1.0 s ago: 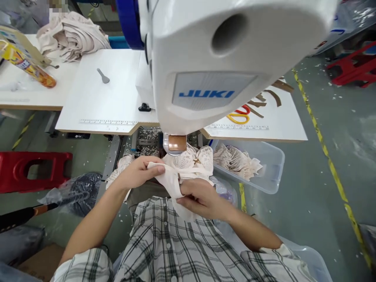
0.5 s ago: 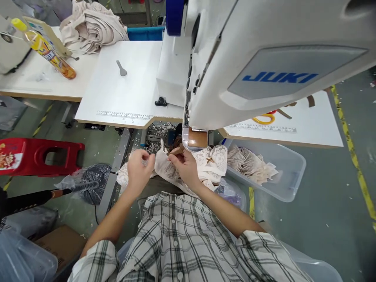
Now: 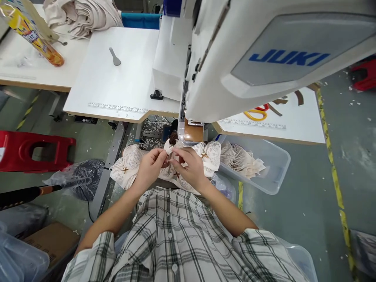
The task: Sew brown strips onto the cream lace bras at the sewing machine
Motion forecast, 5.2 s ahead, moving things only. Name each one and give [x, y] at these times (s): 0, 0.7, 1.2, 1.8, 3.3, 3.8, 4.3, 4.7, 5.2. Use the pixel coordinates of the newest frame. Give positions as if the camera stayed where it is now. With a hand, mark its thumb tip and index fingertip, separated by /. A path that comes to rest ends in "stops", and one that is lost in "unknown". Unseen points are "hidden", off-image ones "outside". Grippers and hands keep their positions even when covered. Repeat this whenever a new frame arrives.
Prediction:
cream lace bra with brown strip: [169, 162] [188, 157] [187, 159] [186, 163] [181, 162] [194, 166] [208, 148] [206, 143] [206, 142]
red and yellow scissors: [255, 113] [255, 113] [263, 110] [196, 170] [247, 121] [276, 105] stops
left hand: [167, 151]/[167, 158] [176, 147]/[171, 154] unknown
right hand: [172, 160]/[171, 152] [218, 126]/[211, 124] [274, 112]/[275, 103] [196, 177]/[195, 163] [244, 128]/[245, 122] [201, 187]/[189, 160] [210, 120]/[211, 124] [205, 111]/[206, 112] [204, 110]/[206, 111]

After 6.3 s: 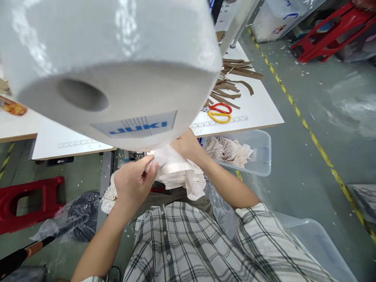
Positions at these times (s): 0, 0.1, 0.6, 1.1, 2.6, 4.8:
cream lace bra with brown strip: [170, 161] [170, 161] [167, 162] [169, 188] [169, 192] [152, 183]
left hand: [153, 163]/[151, 158] [152, 163]/[151, 159] [148, 163]/[148, 157] [161, 181]/[158, 172] [65, 161]/[83, 164] unknown
right hand: [161, 133]/[161, 135] [162, 133]/[160, 135] [162, 134]/[160, 135] [174, 168]/[173, 170] [192, 195]/[189, 199] [167, 195]/[166, 195]

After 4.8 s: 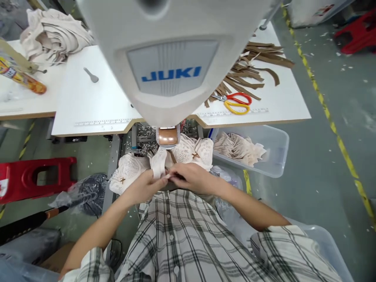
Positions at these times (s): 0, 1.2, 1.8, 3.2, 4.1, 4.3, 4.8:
cream lace bra with brown strip: [161, 164] [164, 161] [167, 158] [167, 159] [155, 139] [156, 140] [158, 141]
right hand: [174, 176]/[173, 175] [176, 169]/[173, 170] [184, 162]/[182, 159] [183, 160]/[185, 164] [176, 138]/[186, 140] [176, 135]/[174, 134] [180, 133]/[175, 136]

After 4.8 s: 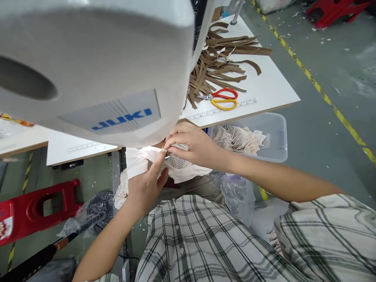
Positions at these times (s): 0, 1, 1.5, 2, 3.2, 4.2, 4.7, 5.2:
cream lace bra with brown strip: [150, 159] [145, 160] [147, 163] [154, 161] [179, 171] [168, 175] [170, 175] [171, 175]
left hand: [164, 169]/[163, 151] [167, 170]/[158, 150] [167, 165]/[157, 150] [168, 166]/[159, 147] [189, 205]/[191, 185] [169, 177]/[171, 190] [169, 178]/[170, 189] [171, 180]/[170, 191]

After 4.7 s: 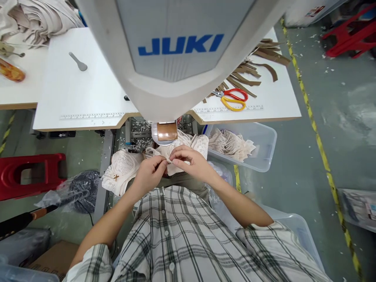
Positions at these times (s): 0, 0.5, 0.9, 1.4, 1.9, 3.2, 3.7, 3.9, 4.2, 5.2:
cream lace bra with brown strip: [169, 159] [170, 160] [170, 155] [167, 157] [167, 159] [157, 161] [157, 161] [164, 159] [164, 162] [155, 141]
red and yellow scissors: [231, 98] [231, 98] [231, 98] [229, 92] [212, 162] [172, 169] [204, 154] [246, 90] stops
left hand: [167, 161]/[166, 173] [168, 164]/[165, 175] [167, 157]/[165, 169] [162, 153]/[158, 164] [154, 152]/[158, 161] [149, 155]/[153, 165] [144, 153]/[145, 162] [151, 152]/[156, 162] [162, 165]/[162, 174] [171, 163]/[165, 143]
right hand: [171, 161]/[169, 161] [172, 160]/[172, 164] [170, 159]/[167, 159] [228, 99]/[225, 92] [212, 163]/[209, 149] [173, 173]/[169, 161] [200, 152]/[198, 144] [196, 141]/[196, 128] [165, 166]/[162, 166] [174, 121]/[173, 118]

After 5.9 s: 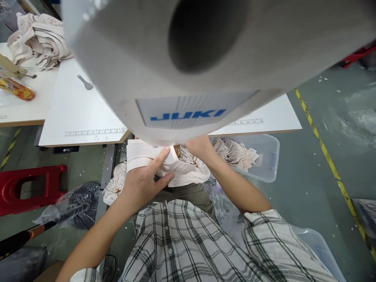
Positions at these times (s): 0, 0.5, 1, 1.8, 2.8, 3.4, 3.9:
cream lace bra with brown strip: [156, 157] [157, 157] [158, 157] [170, 160] [186, 179] [175, 186] [178, 188]

